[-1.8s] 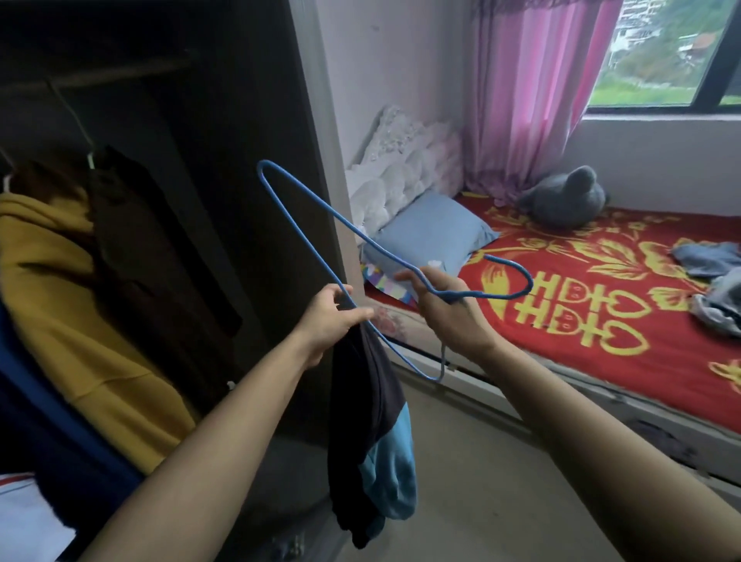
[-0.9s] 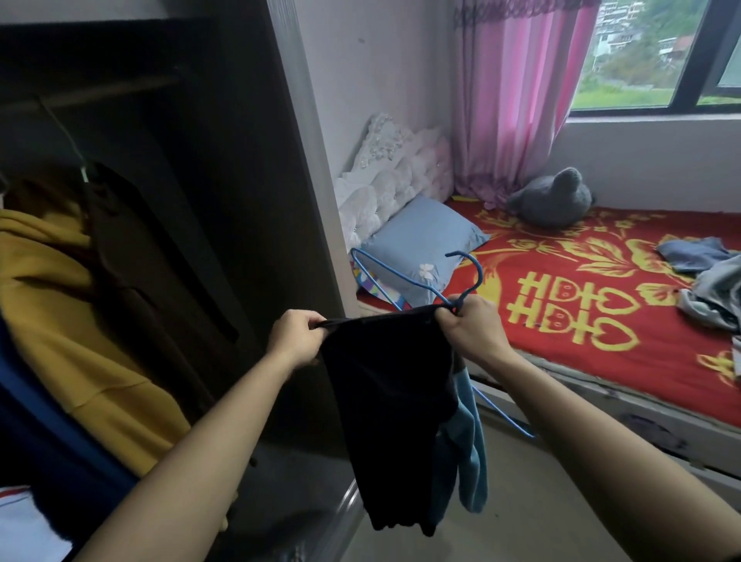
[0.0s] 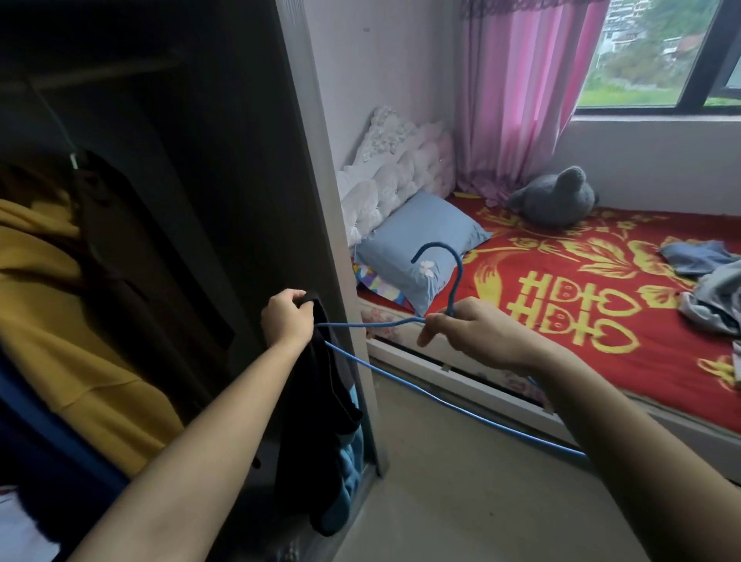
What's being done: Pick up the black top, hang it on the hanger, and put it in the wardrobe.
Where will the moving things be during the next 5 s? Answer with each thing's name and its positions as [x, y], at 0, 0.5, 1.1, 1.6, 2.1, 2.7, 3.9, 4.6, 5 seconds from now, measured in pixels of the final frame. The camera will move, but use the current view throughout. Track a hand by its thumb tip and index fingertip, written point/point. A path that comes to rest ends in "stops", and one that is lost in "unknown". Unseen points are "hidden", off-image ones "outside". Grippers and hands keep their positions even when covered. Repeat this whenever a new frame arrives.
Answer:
black top with teal sleeve: [318, 417] [319, 390] [339, 399] [327, 392] [310, 380] [333, 386] [305, 366] [261, 338] [235, 302]
blue wire hanger: [431, 348] [368, 331] [368, 327] [347, 294] [323, 285] [330, 302] [323, 265] [270, 193] [245, 164]
left hand: [306, 301]/[303, 293] [324, 289]/[322, 283] [350, 280]/[349, 291] [322, 257]/[318, 280] [289, 249]/[292, 272] [304, 273]/[295, 292] [268, 256]/[262, 280] [219, 249]/[231, 249] [180, 208]/[177, 193]
right hand: [426, 315]/[422, 342] [366, 299]/[356, 318] [392, 298]/[399, 319] [377, 386]/[373, 362] [373, 385]/[377, 382] [391, 284]/[391, 279] [352, 255]/[361, 259] [288, 176]/[309, 180] [263, 146]/[274, 152]

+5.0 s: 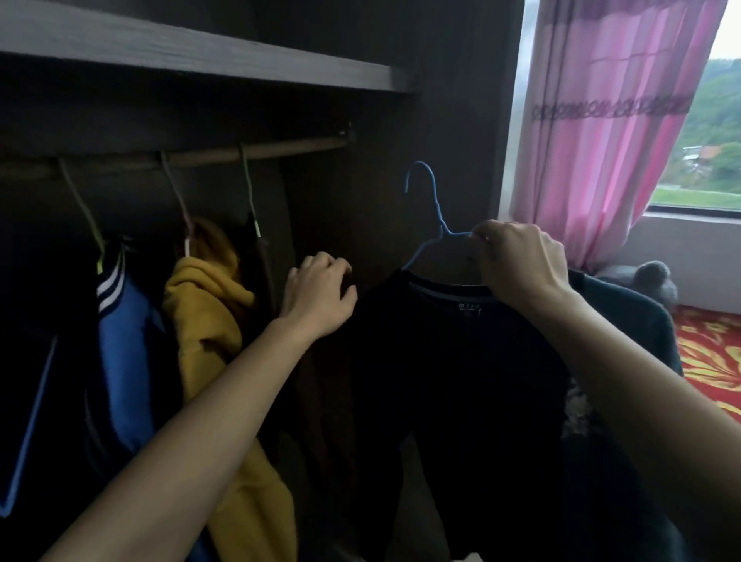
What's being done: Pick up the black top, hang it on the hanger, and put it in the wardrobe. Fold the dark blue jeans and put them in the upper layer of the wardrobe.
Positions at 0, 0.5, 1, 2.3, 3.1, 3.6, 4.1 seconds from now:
black top with teal sleeve: [486, 417] [365, 279] [333, 291] [442, 390] hidden hidden hidden
blue wire hanger: [445, 246] [332, 168] [312, 194] hidden hidden hidden hidden
left hand: [355, 282]/[348, 265] [272, 210]/[249, 146] [264, 212]/[247, 147] [666, 411]/[628, 354] outside outside outside
right hand: [479, 232]/[478, 237] [355, 179]/[342, 161] [330, 214]/[319, 197] outside outside outside outside

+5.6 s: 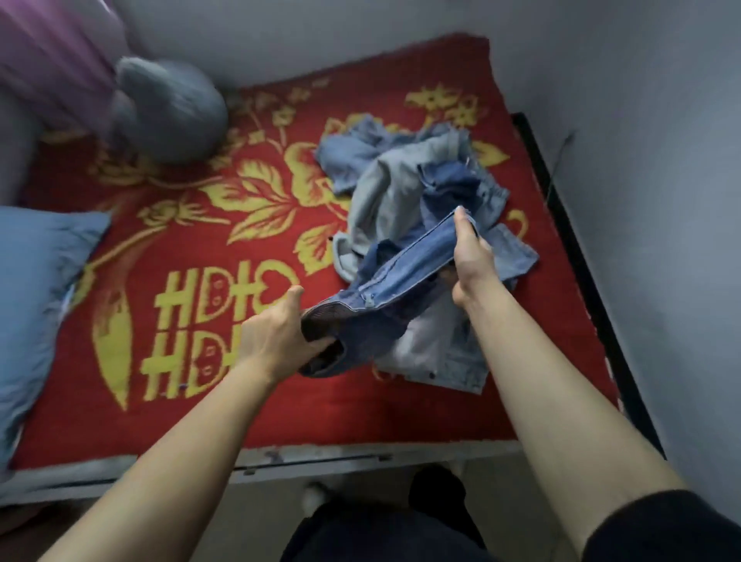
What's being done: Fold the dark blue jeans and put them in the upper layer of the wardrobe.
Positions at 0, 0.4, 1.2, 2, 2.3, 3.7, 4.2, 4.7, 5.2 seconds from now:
dark blue jeans: [388, 290] [222, 224] [85, 317] [142, 373] [175, 299] [152, 369] [217, 382] [240, 375] [240, 368]
left hand: [329, 338]/[295, 296] outside outside outside outside [40, 451]/[64, 435] [150, 510]/[163, 484] [175, 387]/[161, 373] [156, 354]/[159, 342]
right hand: [452, 208]/[444, 222] [159, 10]/[216, 72] outside [139, 294]/[112, 292] [136, 155]/[148, 137] [209, 423]/[199, 414] [280, 487]/[283, 478] [278, 375]/[300, 376] [271, 327]/[281, 326]

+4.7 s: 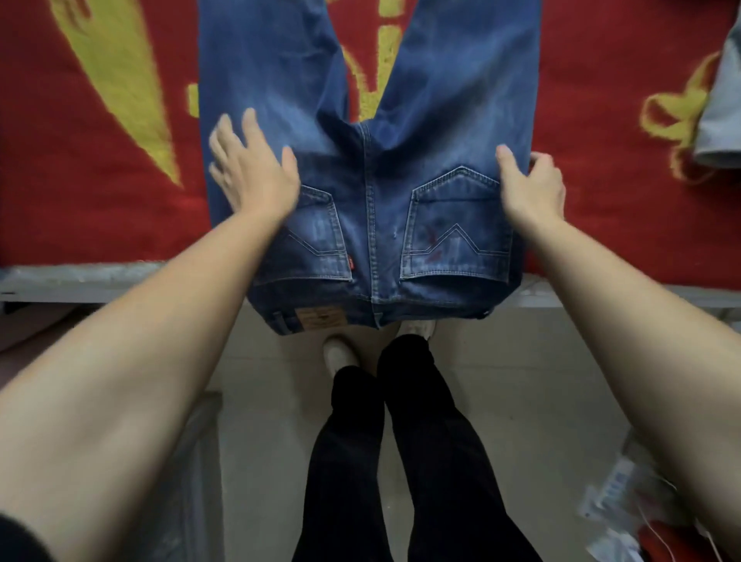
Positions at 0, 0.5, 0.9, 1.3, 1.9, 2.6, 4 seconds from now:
dark blue jeans: [370, 151] [372, 126] [374, 79] [375, 100] [365, 60] [358, 20] [372, 79]
left hand: [284, 150]/[248, 115] [231, 66]/[227, 39] [284, 30]/outside [364, 155]/[337, 116] outside outside [360, 178]/[340, 158]
right hand: [503, 147]/[522, 160] [523, 21]/[521, 31] [525, 27]/[566, 40] [488, 115]/[538, 105] outside outside [520, 175]/[522, 188]

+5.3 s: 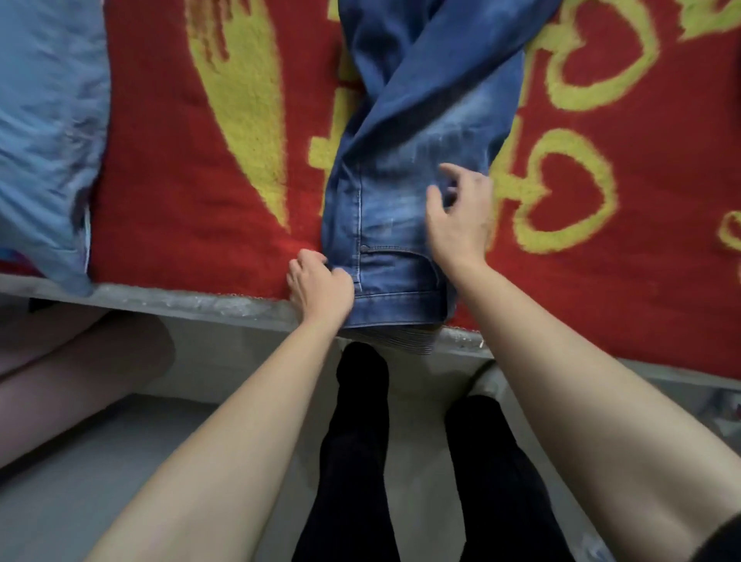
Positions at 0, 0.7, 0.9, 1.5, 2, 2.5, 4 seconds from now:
dark blue jeans: [411, 156] [472, 248] [469, 254] [490, 194] [472, 166] [477, 134] [460, 89]
left hand: [332, 271]/[321, 259] [422, 331]/[404, 331] [427, 350]/[409, 351] [407, 218]/[369, 234] [406, 42]/[416, 50] [362, 24]/[363, 15] outside
right hand: [431, 191]/[442, 171] [513, 329]/[526, 339] [511, 346]/[526, 351] [549, 224]/[547, 204] [458, 55]/[477, 63] [484, 30]/outside outside

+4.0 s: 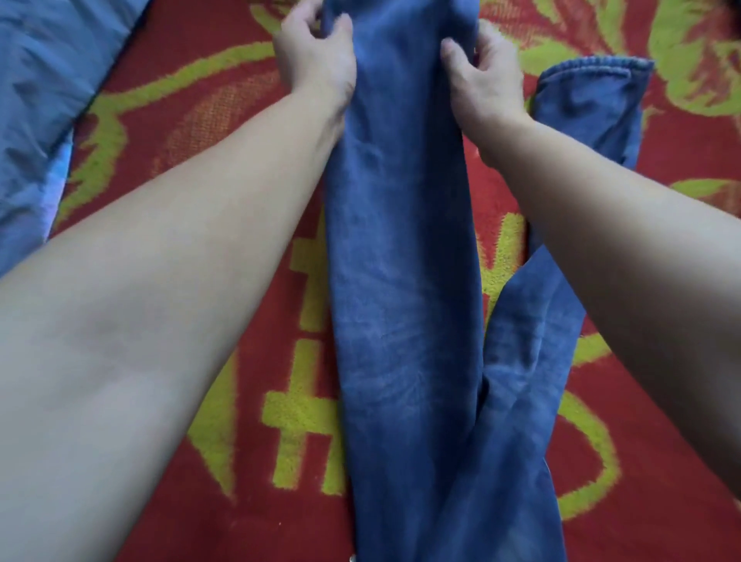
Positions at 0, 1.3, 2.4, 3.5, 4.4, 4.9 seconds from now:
dark blue jeans: [434, 348] [457, 384] [420, 352] [410, 353] [409, 319] [412, 297]
left hand: [342, 35]/[342, 27] [552, 314]/[519, 280] [387, 208]/[386, 203] [360, 182]/[364, 182] [319, 135]/[308, 152] [318, 75]/[321, 41]
right hand: [445, 47]/[437, 50] [609, 218]/[586, 229] [451, 249]/[448, 254] [406, 276]/[407, 281] [385, 168]/[400, 192] [437, 117]/[459, 96]

